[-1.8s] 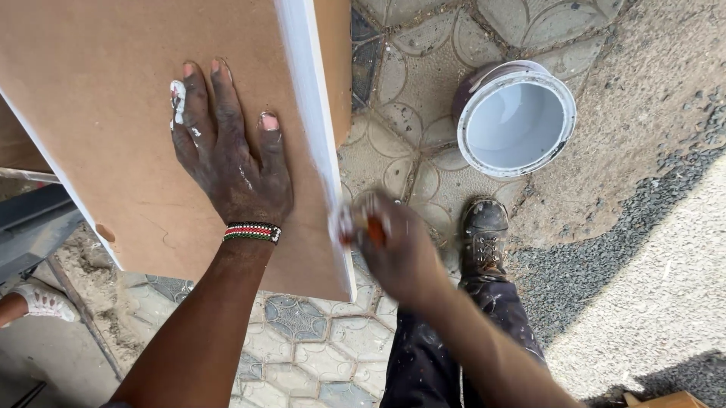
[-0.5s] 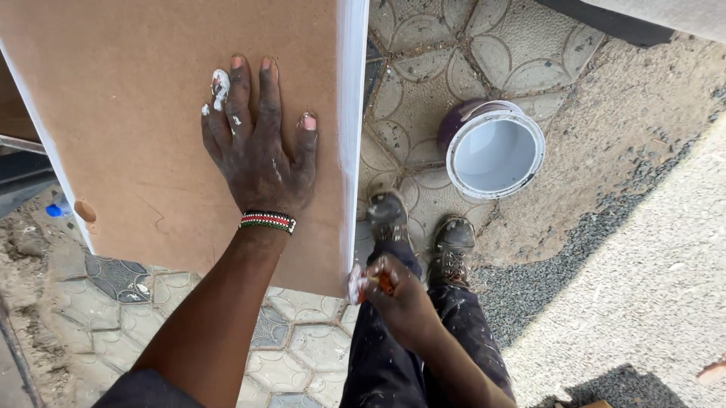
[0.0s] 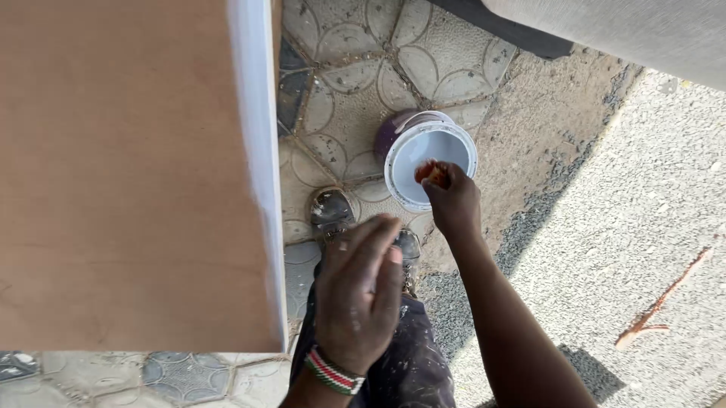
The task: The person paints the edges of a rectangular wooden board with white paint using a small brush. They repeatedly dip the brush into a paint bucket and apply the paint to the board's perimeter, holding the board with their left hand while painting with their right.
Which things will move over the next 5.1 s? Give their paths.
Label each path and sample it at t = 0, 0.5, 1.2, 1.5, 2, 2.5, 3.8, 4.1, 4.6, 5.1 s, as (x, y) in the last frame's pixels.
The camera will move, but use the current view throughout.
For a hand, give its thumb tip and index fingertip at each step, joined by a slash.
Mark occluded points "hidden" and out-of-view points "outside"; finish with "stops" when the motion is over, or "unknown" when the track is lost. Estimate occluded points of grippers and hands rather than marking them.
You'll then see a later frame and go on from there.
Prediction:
wooden board with white edges: (125, 147) (125, 147) (125, 147) (125, 147) (125, 147) (26, 89) (14, 73) (3, 80) (13, 76) (31, 78)
small orange paint dauber brush: (430, 173) (418, 150) (414, 189) (409, 181) (351, 194) (327, 285) (323, 315) (311, 143) outside (321, 6)
left hand: (395, 251)/(396, 218) (396, 228)/(383, 204) (392, 237)/(380, 217) (391, 243)/(379, 222) (259, 239)/(265, 209) (163, 0)/outside (206, 15)/outside (202, 11)/outside (204, 14)/outside (206, 14)/outside
right hand: (428, 181)/(429, 172) (416, 156)/(412, 153) (427, 189)/(416, 191) (413, 175)/(408, 187) (352, 194)/(355, 183) (326, 286)/(327, 276) (319, 312)/(317, 310) (307, 133)/(312, 145) outside outside

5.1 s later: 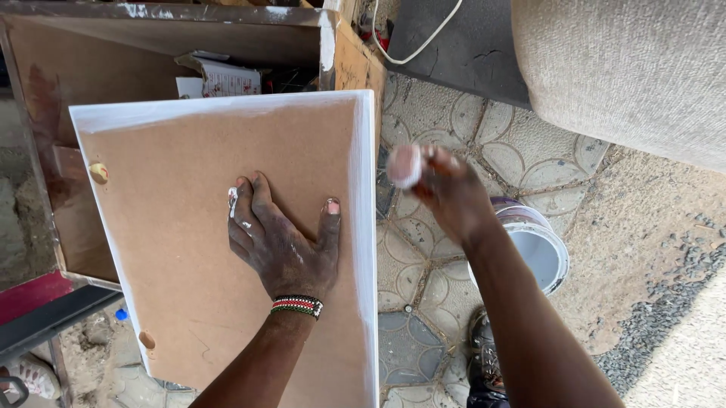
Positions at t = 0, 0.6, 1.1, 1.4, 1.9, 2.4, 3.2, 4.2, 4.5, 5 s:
wooden board with white edges: (236, 249) (233, 242) (231, 232) (234, 236) (231, 249) (239, 259) (240, 260) (245, 257) (248, 253) (247, 247)
small orange paint dauber brush: (408, 168) (384, 120) (387, 287) (389, 386) (411, 287) outside outside outside (393, 393) (395, 364)
left hand: (330, 204)/(256, 179) (331, 203)/(256, 177) (337, 199)/(260, 179) (336, 206)/(269, 191) (359, 317)/(300, 275) (359, 315)/(299, 278) (345, 316)/(299, 278) (350, 316)/(301, 280) (354, 316)/(306, 279) (355, 313)/(307, 276)
right hand: (429, 156)/(413, 156) (371, 118)/(366, 108) (374, 291)/(364, 286) (384, 379)/(375, 381) (409, 285)/(415, 286) outside outside/(405, 405) outside (392, 381)/(389, 385) (394, 353)/(387, 355)

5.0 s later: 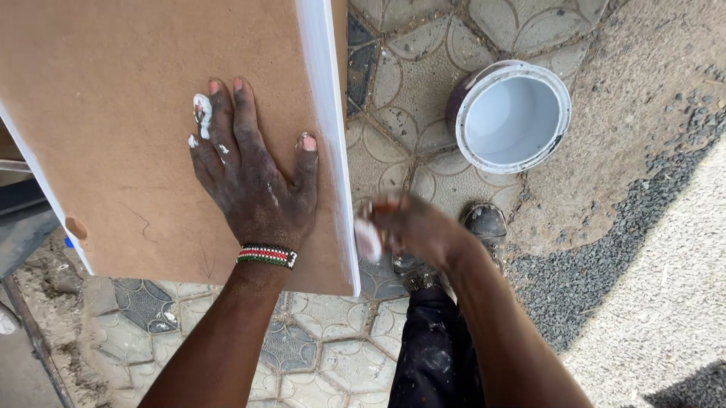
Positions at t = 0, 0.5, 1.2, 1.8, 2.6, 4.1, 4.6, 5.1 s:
wooden board with white edges: (176, 102) (162, 94) (183, 113) (217, 90) (252, 74) (215, 123) (270, 175) (270, 175)
small orange paint dauber brush: (371, 232) (369, 199) outside outside (340, 326) (340, 43) (502, 145) (485, 114)
left hand: (308, 134)/(239, 87) (257, 47)/(223, 71) (266, 6)/(223, 45) (227, 1)/(215, 35) (185, 250)/(205, 252) (333, 180)/(364, 145) (383, 191)/(389, 178) (449, 176)/(442, 164)
right hand: (369, 222)/(361, 222) (363, 191)/(371, 194) outside outside (330, 321)/(325, 296) (336, 19)/outside (517, 129)/(508, 127) (481, 122)/(484, 114)

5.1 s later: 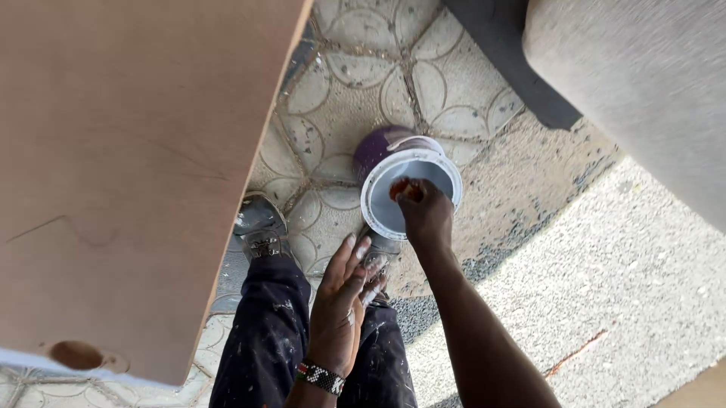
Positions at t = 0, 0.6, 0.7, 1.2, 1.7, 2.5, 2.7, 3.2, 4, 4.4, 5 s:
wooden board with white edges: (102, 159) (102, 159) (102, 159) (102, 159) (102, 159) outside outside outside outside outside outside
small orange paint dauber brush: (403, 190) (404, 174) (401, 174) (388, 199) (388, 201) (419, 165) (399, 165) (386, 29) outside (383, 41) (408, 5)
left hand: (361, 268)/(352, 234) (349, 243)/(351, 223) (346, 241)/(350, 223) (337, 240)/(351, 229) (337, 244)/(352, 228) (276, 197)/(272, 124) (245, 163)/(174, 104) outside outside outside outside
right hand: (398, 198)/(402, 188) (401, 174)/(407, 179) (396, 179)/(404, 188) (399, 201)/(395, 198) (401, 202)/(390, 198) (442, 169)/(443, 126) (428, 163)/(411, 144) (374, 12)/outside outside (378, 29)/(390, 31) outside

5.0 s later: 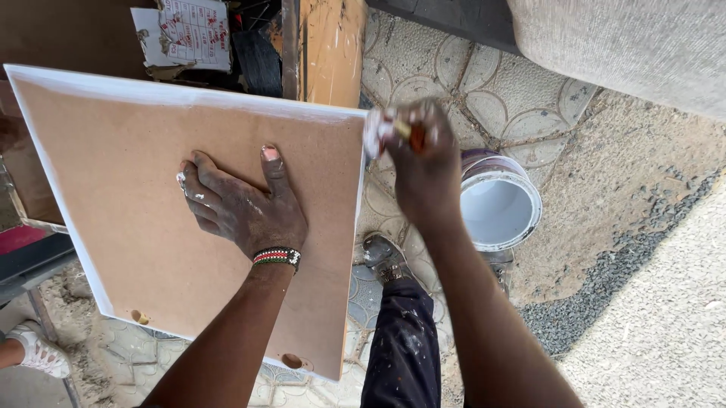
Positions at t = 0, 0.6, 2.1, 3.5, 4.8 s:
small orange paint dauber brush: (392, 133) (375, 229) (386, 185) (372, 77) (381, 215)
left hand: (268, 147)/(196, 154) (263, 148)/(194, 154) (259, 147)/(193, 153) (260, 146)/(192, 152) (254, 146)/(194, 150)
right hand: (384, 127)/(391, 117) (361, 226)/(381, 234) (379, 185)/(389, 190) (361, 77)/(365, 90) (374, 203)/(365, 198)

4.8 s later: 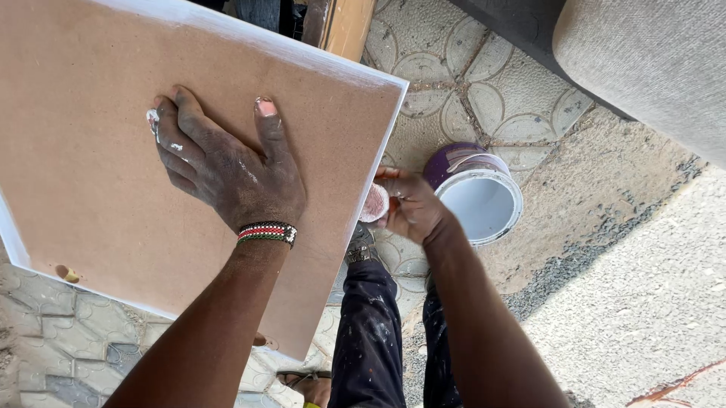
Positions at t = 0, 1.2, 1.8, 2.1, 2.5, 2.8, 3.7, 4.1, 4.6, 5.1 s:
wooden board with white edges: (181, 170) (175, 185) (172, 187) (171, 194) (180, 214) (195, 217) (202, 196) (198, 203) (190, 201) (184, 198)
small orange paint dauber brush: (375, 202) (434, 94) (434, 109) (398, 181) (392, 235) (344, 309) (341, 295) (356, 278) (391, 201) (371, 229)
left hand: (260, 102)/(180, 91) (257, 106)/(176, 97) (261, 104)/(176, 97) (264, 105)/(176, 100) (296, 135)/(215, 113) (322, 183)/(251, 137) (316, 189)/(251, 139) stops
right hand: (371, 188)/(361, 181) (426, 101)/(449, 94) (423, 112)/(437, 110) (386, 182)/(399, 174) (378, 240)/(388, 234) (338, 307)/(340, 307) (337, 286)/(332, 290) (349, 282)/(355, 279) (388, 196)/(396, 201) (352, 230)/(377, 229)

